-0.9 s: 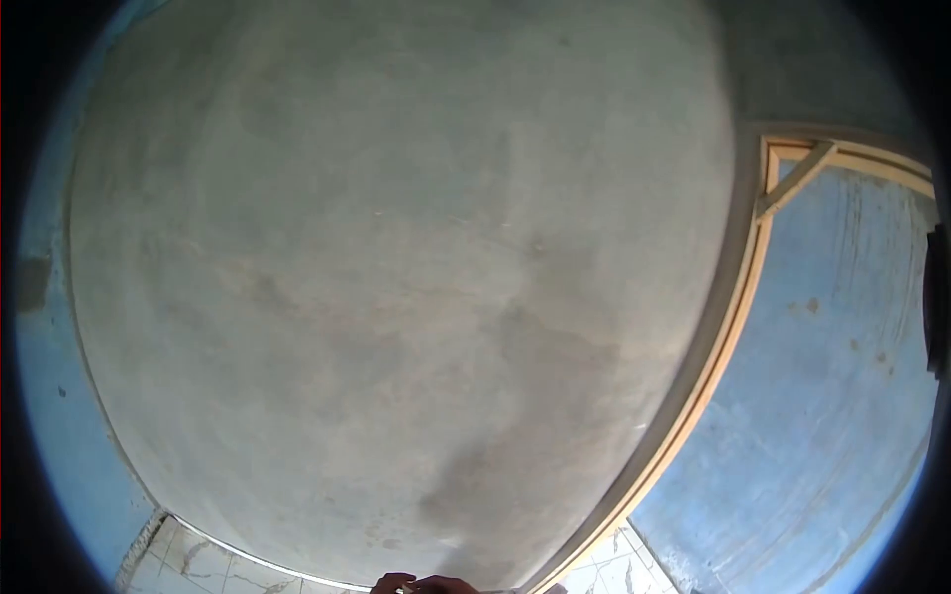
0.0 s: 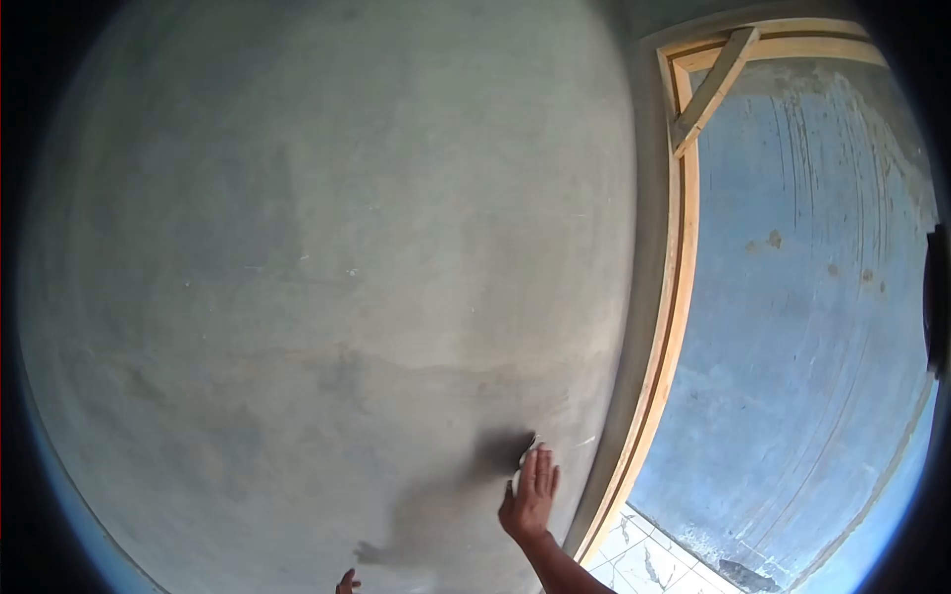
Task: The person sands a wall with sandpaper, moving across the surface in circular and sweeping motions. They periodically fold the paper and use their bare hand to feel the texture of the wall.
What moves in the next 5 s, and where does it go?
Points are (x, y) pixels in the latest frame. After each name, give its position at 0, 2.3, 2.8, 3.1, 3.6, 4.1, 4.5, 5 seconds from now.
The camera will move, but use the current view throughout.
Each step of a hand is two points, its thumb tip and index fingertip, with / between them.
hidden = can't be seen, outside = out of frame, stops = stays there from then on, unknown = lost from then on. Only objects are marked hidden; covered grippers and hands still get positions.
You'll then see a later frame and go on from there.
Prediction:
maroon sandpaper sheet with white backing: (530, 451) hidden hidden hidden (581, 211) (640, 159) (626, 338) (610, 428)

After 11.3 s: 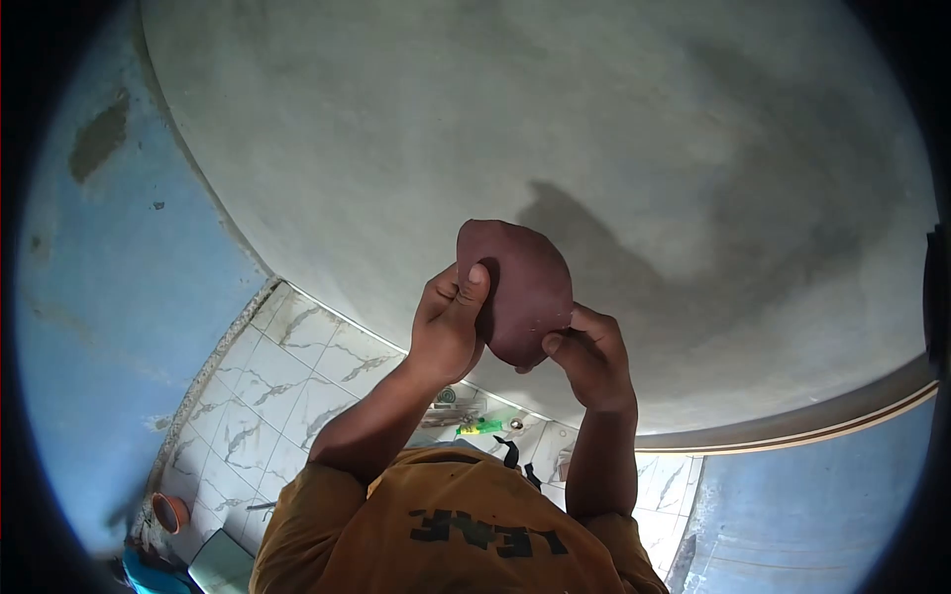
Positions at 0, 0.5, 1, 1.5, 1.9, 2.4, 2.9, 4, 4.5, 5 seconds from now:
maroon sandpaper sheet with white backing: (519, 290) (613, 141) outside hidden hidden hidden outside hidden outside outside
left hand: (470, 266)/(510, 263) (354, 46)/(340, 0) (743, 92)/outside unknown
right hand: (547, 341)/(529, 322) (546, 343)/(546, 299) (588, 381)/(585, 359) (575, 395)/(568, 381) (524, 377)/(514, 362) (495, 365)/(490, 347) (523, 415)/(513, 395) (501, 381)/(497, 367) (367, 113)/(379, 64) unknown

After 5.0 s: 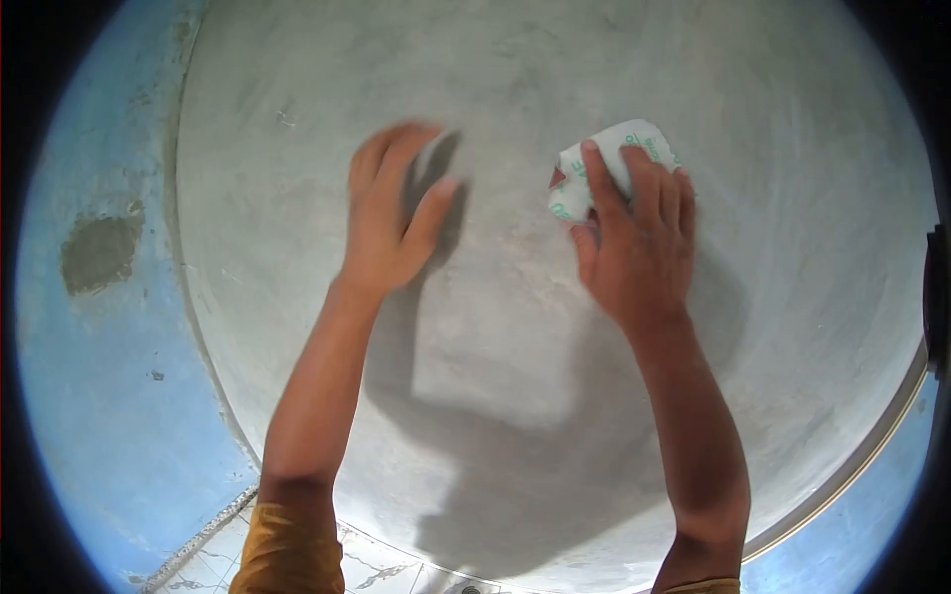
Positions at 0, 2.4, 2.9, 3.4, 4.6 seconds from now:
maroon sandpaper sheet with white backing: (609, 168) hidden hidden (746, 1) hidden

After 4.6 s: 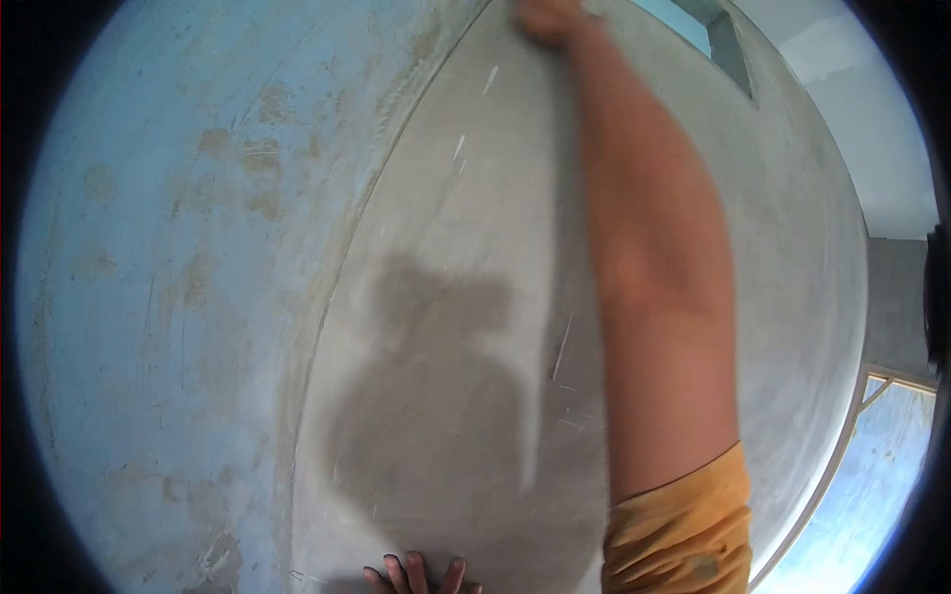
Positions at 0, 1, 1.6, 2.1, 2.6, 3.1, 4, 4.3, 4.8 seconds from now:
maroon sandpaper sheet with white backing: hidden (442, 218) (351, 449) (347, 593) (362, 562) (442, 562) outside (401, 495) (539, 394)
left hand: (476, 586)/(453, 558) outside unknown
right hand: outside (439, 272)/(404, 241) (357, 478)/(323, 445) outside (382, 584)/(348, 575) (465, 567)/(443, 549) outside outside outside

